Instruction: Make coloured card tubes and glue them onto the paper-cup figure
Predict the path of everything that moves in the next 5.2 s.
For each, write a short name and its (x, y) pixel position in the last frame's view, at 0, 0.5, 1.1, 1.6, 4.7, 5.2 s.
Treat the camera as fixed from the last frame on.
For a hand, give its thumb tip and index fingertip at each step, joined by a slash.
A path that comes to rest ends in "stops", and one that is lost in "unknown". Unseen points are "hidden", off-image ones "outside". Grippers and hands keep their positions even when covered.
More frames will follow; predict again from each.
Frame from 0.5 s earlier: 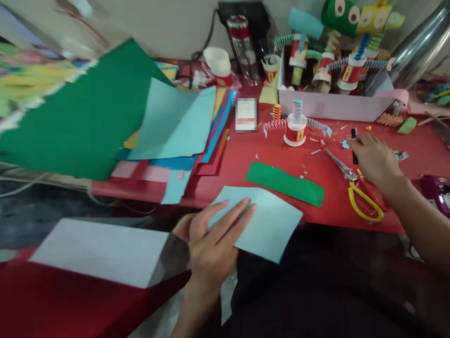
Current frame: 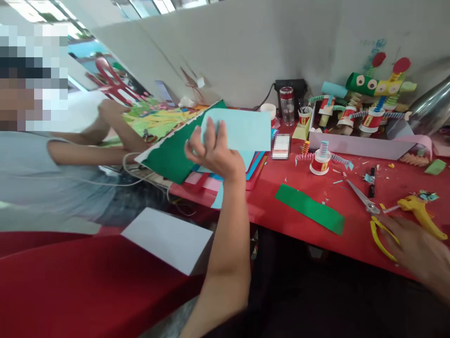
green card strip: (310, 208) (310, 208) (306, 211) (306, 215) (283, 179) (291, 185)
small light blue card rectangle: (238, 130) (244, 151) stops
scissors with yellow and red handles: (375, 213) (380, 218) (385, 225) (406, 226) hidden hidden
left hand: (222, 142)/(222, 124) (256, 172)/(254, 162) (293, 203)/(279, 182) (289, 203)/(284, 180) (298, 198)/(291, 189) (305, 203)/(296, 194)

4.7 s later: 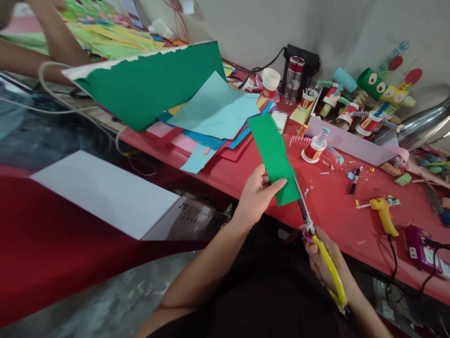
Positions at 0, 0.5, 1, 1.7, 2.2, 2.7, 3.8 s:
green card strip: (274, 158) (281, 166) (288, 174) (285, 182) (288, 198) (289, 198) (295, 212)
left hand: (290, 178)/(283, 169) (296, 184)/(286, 174) (302, 195)/(295, 182) (298, 195)/(291, 183) (302, 217)/(295, 203) (302, 218)/(295, 204) (301, 204)/(296, 203)

